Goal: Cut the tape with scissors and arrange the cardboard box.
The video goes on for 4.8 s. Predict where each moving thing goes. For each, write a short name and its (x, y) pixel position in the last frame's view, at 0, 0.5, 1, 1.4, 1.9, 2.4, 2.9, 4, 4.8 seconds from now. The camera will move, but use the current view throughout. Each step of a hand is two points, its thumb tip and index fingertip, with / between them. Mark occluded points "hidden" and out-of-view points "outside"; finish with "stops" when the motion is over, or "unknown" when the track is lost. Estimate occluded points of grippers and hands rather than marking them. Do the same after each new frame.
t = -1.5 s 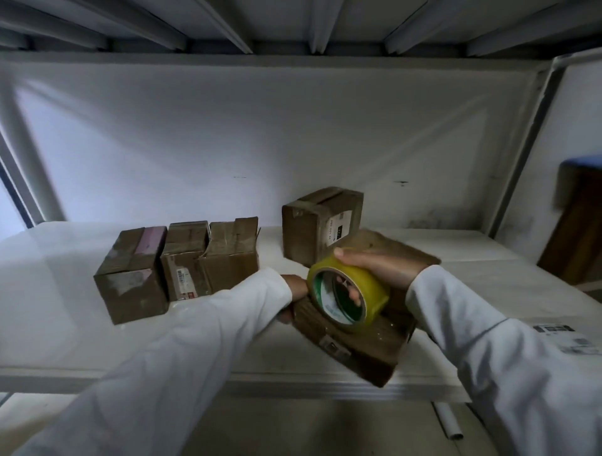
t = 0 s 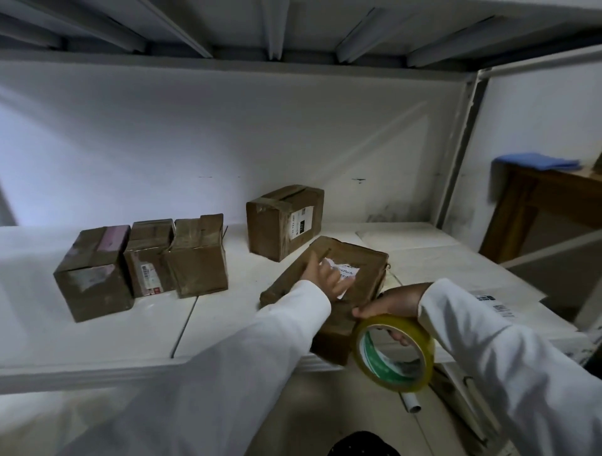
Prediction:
flat brown cardboard box with white labels: (327, 296) (311, 269) (279, 246) (300, 247) (300, 245) (304, 246) (306, 247) (303, 241) (300, 244)
yellow tape roll: (393, 353) (367, 268) (312, 243) (295, 288) (297, 283) (295, 288) (300, 292) (309, 281) (315, 292)
black-handled scissors: (372, 297) (372, 297) (372, 297) (372, 297) (377, 303) (364, 247) (321, 235) (369, 287) (353, 309)
left hand: (320, 308)/(348, 268) (330, 286)/(314, 239) (290, 250)/(245, 207) (281, 248)/(249, 220) (279, 246)/(246, 220) (278, 249)/(250, 220) (278, 258)/(255, 220) (283, 249)/(249, 220) (279, 265)/(253, 233)
right hand: (347, 313)/(366, 325) (363, 221)/(356, 244) (289, 192)/(291, 216) (289, 254)/(281, 281) (379, 307)/(381, 305) (376, 265)/(370, 259) (334, 251)/(329, 243) (370, 297)/(367, 265) (293, 250)/(292, 254)

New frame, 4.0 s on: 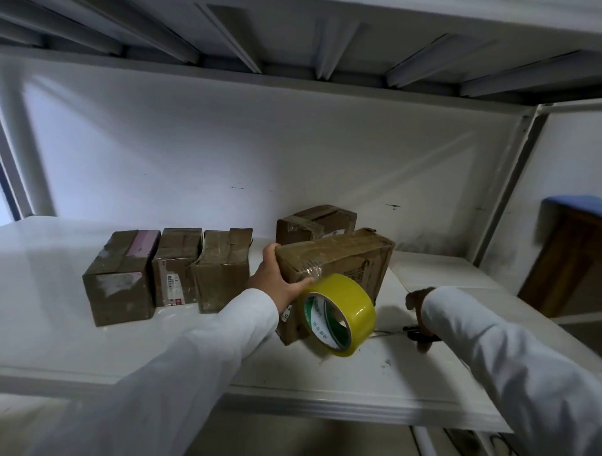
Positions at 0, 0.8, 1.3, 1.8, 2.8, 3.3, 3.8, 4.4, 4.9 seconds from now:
flat brown cardboard box with white labels: (336, 271) (333, 273) (343, 271) (344, 271) (328, 271) (320, 270) (319, 269) (321, 270) (326, 271)
yellow tape roll: (339, 315) (347, 331) (323, 332) (323, 332) (343, 333) (342, 327) (333, 323) (331, 327) (333, 330)
black-handled scissors: (406, 333) (389, 357) hidden hidden hidden hidden (373, 338) (396, 288) (372, 272)
left hand: (314, 277)/(281, 241) (310, 296)/(283, 255) (334, 274)/(300, 236) (336, 272)/(300, 242) (339, 264)/(298, 239) (337, 259)/(288, 235) (322, 288)/(288, 239) (318, 290)/(294, 241) (322, 293)/(299, 241)
right hand: (403, 341)/(401, 303) (327, 282)/(325, 284) (327, 288)/(332, 307) (326, 289)/(321, 303) (335, 281)/(335, 286) (329, 279)/(330, 283) (361, 343)/(360, 331) (406, 310)/(400, 296) (381, 286)/(371, 276)

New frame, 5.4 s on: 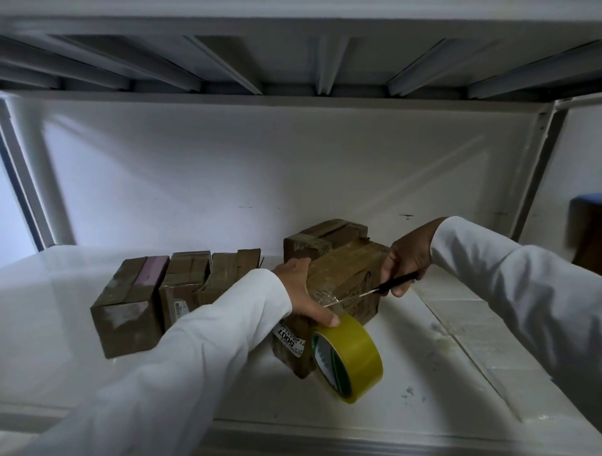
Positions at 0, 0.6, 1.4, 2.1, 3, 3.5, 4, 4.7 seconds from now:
flat brown cardboard box with white labels: (334, 291) (335, 286) (338, 292) (341, 323) (378, 366) (387, 334) (403, 341) (336, 325)
yellow tape roll: (347, 357) (343, 351) (342, 362) (467, 343) (463, 348) (485, 352) (467, 369) (461, 348)
black-handled scissors: (379, 289) (408, 294) hidden hidden hidden hidden hidden (387, 352)
left hand: (336, 317)/(313, 257) (331, 316)/(306, 255) (333, 291)/(303, 259) (281, 346)/(315, 263) (331, 384)/(353, 334) (383, 269)/(373, 283) (443, 314)/(414, 294) (358, 279)/(348, 261)
right hand: (392, 295)/(381, 294) (414, 314)/(408, 307) (328, 315)/(324, 316) (473, 300)/(474, 309) (460, 299)/(458, 300) (477, 303)/(471, 304) (486, 325)/(478, 323) (466, 303)/(458, 305)

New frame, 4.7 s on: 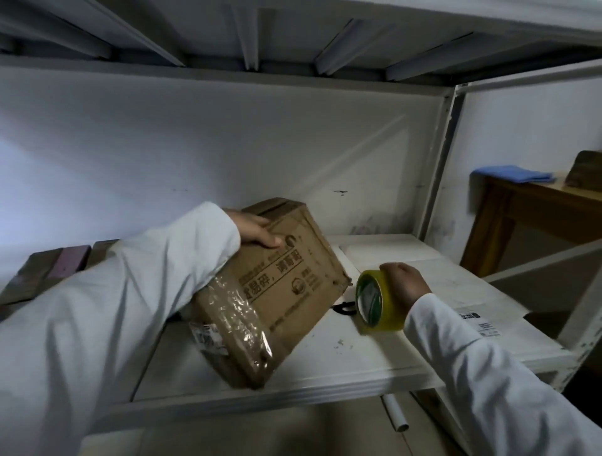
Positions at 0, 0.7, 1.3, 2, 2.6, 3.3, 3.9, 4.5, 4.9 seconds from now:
flat brown cardboard box with white labels: (268, 291) (249, 335) (249, 335) (251, 333) (257, 325) (243, 320) (231, 320) (231, 319) (239, 336)
yellow tape roll: (380, 300) (349, 310) (343, 301) (347, 318) (339, 323) (321, 278) (283, 230) (297, 307) (307, 270)
left hand: (288, 248)/(282, 234) (329, 265)/(327, 273) (281, 253)/(273, 262) (262, 279)/(248, 232) (293, 282)/(302, 242) (282, 272)/(279, 251) (288, 281)/(259, 236) (260, 290)/(251, 234) (263, 271)/(250, 273)
right hand: (383, 262)/(378, 265) (331, 271)/(328, 259) (317, 258)/(333, 281) (307, 280)/(328, 291) (304, 279)/(323, 288) (299, 244)/(305, 258) (279, 191)/(266, 218) (301, 282)/(296, 301) (298, 251)/(304, 258)

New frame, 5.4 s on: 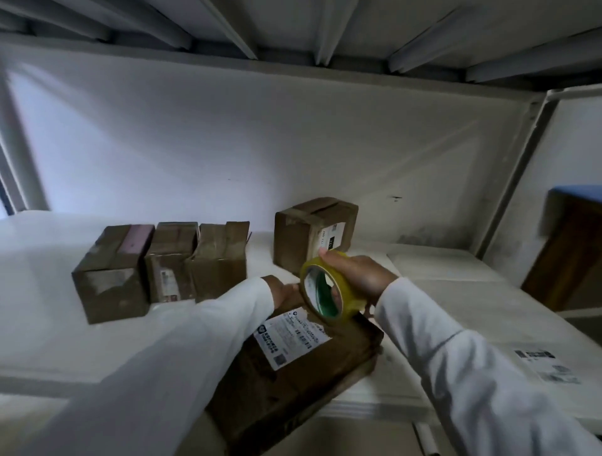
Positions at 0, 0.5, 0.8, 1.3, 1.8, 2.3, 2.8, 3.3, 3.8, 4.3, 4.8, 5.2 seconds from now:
flat brown cardboard box with white labels: (290, 365) (292, 367) (287, 363) (289, 355) (283, 363) (278, 333) (267, 308) (272, 306) (294, 365) (289, 376) (291, 374) (302, 373)
yellow tape roll: (332, 287) (370, 321) (374, 321) (426, 425) (412, 408) (370, 258) (347, 326) (337, 338) (330, 292) (416, 380) (408, 383) (388, 338)
left hand: (302, 282)/(282, 293) (330, 279)/(306, 288) (336, 295)/(301, 300) (344, 311)/(348, 276) (364, 339)/(345, 335) (345, 320)/(333, 256) (315, 266)/(281, 238) (335, 277)/(311, 237) (292, 287)/(284, 302) (294, 287)/(279, 283) (381, 335)/(390, 297) (319, 301)/(324, 284)
right hand: (318, 250)/(323, 276) (333, 272)/(344, 286) (356, 269)/(359, 308) (377, 367)/(388, 390) (367, 349)/(375, 370) (359, 206)/(351, 231) (328, 273)/(331, 299) (313, 295)/(320, 309) (328, 264)/(333, 281) (360, 321)/(381, 341) (365, 331)/(373, 328) (364, 287)/(377, 309)

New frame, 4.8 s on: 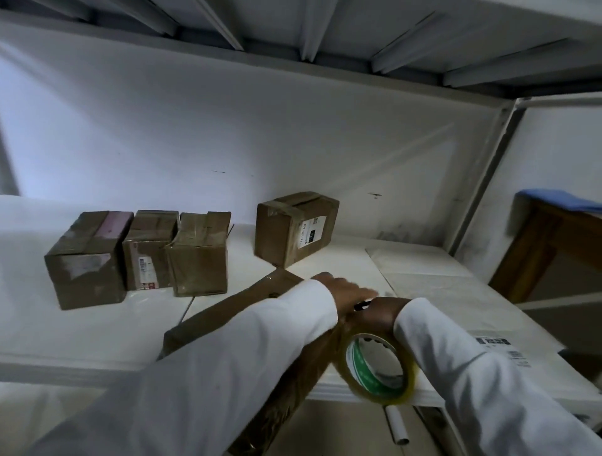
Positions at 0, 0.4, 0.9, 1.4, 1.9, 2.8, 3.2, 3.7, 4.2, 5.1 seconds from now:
flat brown cardboard box with white labels: (268, 357) (279, 357) (280, 353) (282, 354) (282, 354) (291, 373) (296, 377) (295, 372) stops
yellow tape roll: (376, 363) (360, 322) (368, 319) (367, 316) (367, 316) (367, 316) (367, 316) (367, 316) (368, 319) (468, 297)
black-handled scissors: (361, 305) (361, 305) (361, 305) (342, 290) (399, 251) (363, 333) (371, 315) (430, 258) (424, 283) (415, 319)
left hand: (354, 321)/(364, 286) (297, 289)/(303, 273) (332, 286)/(307, 283) (323, 270)/(299, 274) (367, 297)/(318, 289) (358, 291)/(321, 281) (340, 239)/(320, 259) (346, 298)/(331, 289) (344, 291)/(329, 289) (338, 302)/(316, 289)
right hand: (339, 316)/(347, 315) (339, 276)/(352, 296) (351, 275)/(355, 286) (358, 291)/(361, 290) (383, 248)/(390, 278) (351, 317)/(354, 354) (394, 272)/(365, 338) (435, 270)/(432, 285) (358, 289)/(362, 288) (450, 290)/(471, 293)

